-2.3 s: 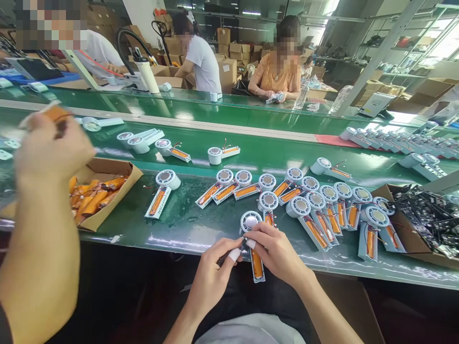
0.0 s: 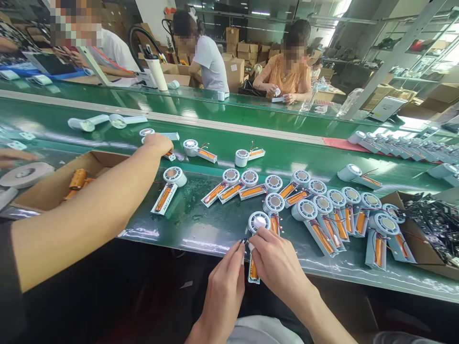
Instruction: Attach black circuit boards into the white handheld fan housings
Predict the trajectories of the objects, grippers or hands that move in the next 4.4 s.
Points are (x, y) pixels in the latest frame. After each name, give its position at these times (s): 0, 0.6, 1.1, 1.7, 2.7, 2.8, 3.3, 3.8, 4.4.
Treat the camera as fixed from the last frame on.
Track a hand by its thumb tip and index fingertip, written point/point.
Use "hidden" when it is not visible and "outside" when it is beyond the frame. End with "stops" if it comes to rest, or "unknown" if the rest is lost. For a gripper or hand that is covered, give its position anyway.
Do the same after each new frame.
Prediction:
white handheld fan housing: (257, 240) (257, 240) (259, 241) (246, 242) (255, 232) (256, 232) (252, 225) (257, 234) (262, 234)
black circuit board: (242, 248) (237, 252) (261, 268) (280, 274) (282, 276) (283, 276) (284, 244) (257, 254) (270, 258)
left hand: (237, 263)/(248, 246) (240, 253)/(249, 246) (241, 255)/(253, 243) (260, 250)/(262, 252) (259, 250)/(261, 233) (257, 248)/(262, 232) (253, 236)/(253, 224) (251, 235)/(260, 236) (265, 239)/(268, 232)
right hand: (256, 245)/(254, 256) (257, 243)/(241, 243) (256, 244)/(251, 243) (267, 252)/(263, 250) (270, 242)/(264, 242) (271, 244)/(265, 243) (275, 240)/(270, 235) (253, 257)/(265, 281) (274, 239)/(271, 264)

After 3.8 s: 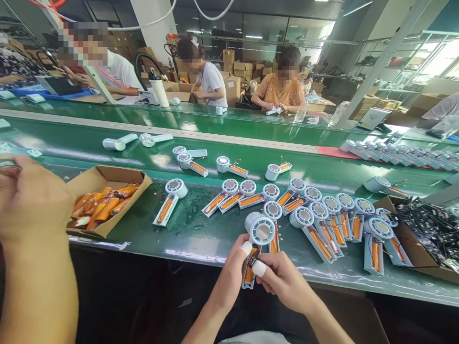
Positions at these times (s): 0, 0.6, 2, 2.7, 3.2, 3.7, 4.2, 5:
white handheld fan housing: (257, 242) (262, 242) (254, 233) (241, 232) (236, 217) (236, 226) stops
black circuit board: (257, 262) (270, 264) (259, 261) (242, 244) (233, 229) (230, 241) stops
white handheld fan housing: (273, 222) (273, 222) (273, 222) (273, 222) (273, 222) (273, 222) (272, 223) (272, 248)
black circuit board: hidden hidden hidden hidden hidden (316, 224) (251, 240) (249, 249)
left hand: (250, 242)/(259, 243) (264, 246)/(267, 239) (255, 237)/(252, 228) (247, 238)/(242, 245) (238, 226)/(232, 226) (269, 245)/(273, 233) (258, 239)/(260, 242) (256, 248)/(260, 247)
right hand: (253, 263)/(265, 288) (272, 245)/(271, 271) (263, 273)/(258, 237) (244, 279)/(243, 254) (407, 219)/(415, 219) (332, 229)/(322, 229) (282, 225)/(274, 223) (272, 254)/(258, 247)

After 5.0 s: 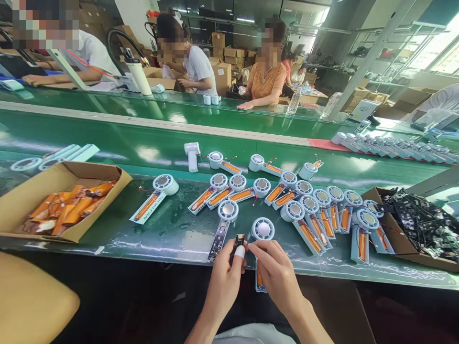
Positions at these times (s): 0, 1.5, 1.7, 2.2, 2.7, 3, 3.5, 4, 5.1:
black circuit board: (237, 247) (244, 256) (245, 255) (246, 253) (245, 252) (241, 250) stops
left hand: (245, 247)/(250, 245) (249, 254)/(252, 269) (245, 258)/(252, 258) (244, 255)/(254, 257) (245, 255)/(256, 256) (241, 256)/(246, 245) (238, 257)/(244, 242) (243, 263)/(256, 258) (254, 259)/(252, 266)
right hand: (262, 253)/(247, 245) (260, 251)/(252, 252) (259, 251)/(252, 254) (260, 248)/(247, 244) (266, 245)/(259, 243) (276, 272)/(258, 255) (284, 263)/(260, 263) (262, 259)/(253, 261) (259, 262)/(248, 259)

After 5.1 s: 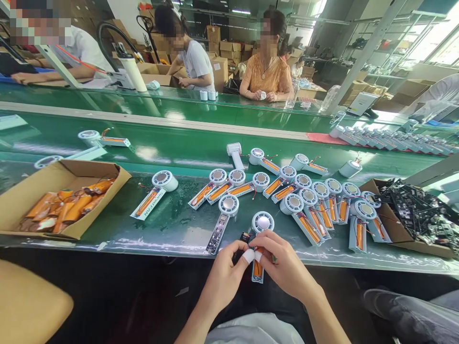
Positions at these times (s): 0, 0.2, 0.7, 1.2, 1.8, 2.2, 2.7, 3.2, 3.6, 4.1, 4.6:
black circuit board: (242, 245) (241, 244) (243, 249) (241, 248) (242, 247) (239, 248) (240, 246) (246, 243) (245, 244) (242, 247) (279, 282)
left hand: (254, 249)/(252, 257) (251, 245)/(250, 255) (245, 252)/(248, 240) (241, 251)/(251, 241) (240, 250)/(250, 236) (230, 259)/(252, 244) (238, 249)/(246, 234) (240, 255)/(251, 239) (241, 250)/(257, 241) (246, 244)/(251, 235) (260, 251)/(263, 246)
right hand: (259, 253)/(249, 250) (259, 251)/(251, 255) (262, 240)/(254, 244) (259, 242)/(250, 241) (264, 240)/(255, 243) (262, 235)/(260, 235) (264, 238)/(258, 240) (260, 242)/(247, 241) (255, 242)/(246, 243) (264, 230)/(256, 232) (267, 254)/(260, 253)

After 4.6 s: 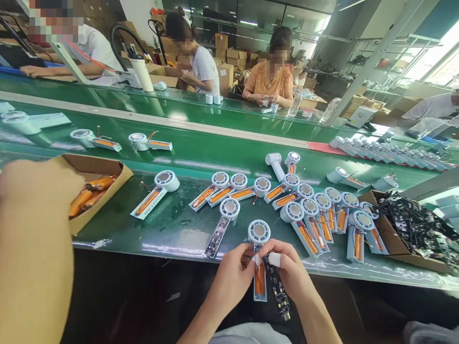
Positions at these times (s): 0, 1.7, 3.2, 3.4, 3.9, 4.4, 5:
white handheld fan housing: (259, 251) (252, 245) (250, 235) (255, 233) (265, 221) stops
black circuit board: (278, 289) (260, 256) (254, 267) (257, 259) (267, 232) (268, 236) (267, 237)
left hand: (260, 257)/(263, 251) (251, 242)/(258, 248) (249, 238)/(248, 228) (254, 236)/(256, 232) (251, 242)/(256, 237) (218, 244)/(220, 234) (219, 242)/(222, 228)
right hand: (267, 259)/(260, 258) (256, 256)/(266, 287) (257, 278)/(264, 235) (261, 275)/(268, 236) (269, 245)/(271, 219) (266, 248)/(266, 231) (263, 247)/(265, 226)

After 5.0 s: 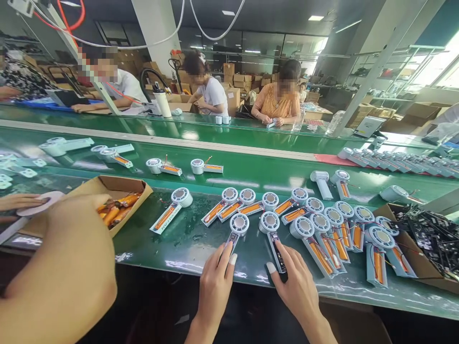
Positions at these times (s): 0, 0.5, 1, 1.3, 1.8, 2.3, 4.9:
white handheld fan housing: (234, 239) (234, 238) (235, 236) (235, 237) (234, 238) (237, 238) (321, 174)
white handheld fan housing: (273, 238) (273, 237) (274, 236) (274, 236) (275, 237) (274, 236) (328, 170)
white handheld fan housing: (205, 167) (205, 167) (205, 167) (205, 167) (205, 167) (205, 167) (271, 231)
white handheld fan housing: (162, 167) (162, 167) (162, 167) (162, 167) (162, 167) (162, 167) (272, 237)
left hand: (230, 258)/(233, 244) (231, 254)/(235, 243) (232, 254)/(235, 243) (231, 254)/(236, 243) (232, 254)/(235, 244) (241, 264)/(240, 244) unknown
right hand: (274, 265)/(276, 242) (275, 260)/(274, 242) (278, 260)/(273, 242) (280, 260)/(274, 242) (279, 261)/(274, 242) (271, 263)/(272, 240) (259, 261)/(262, 250)

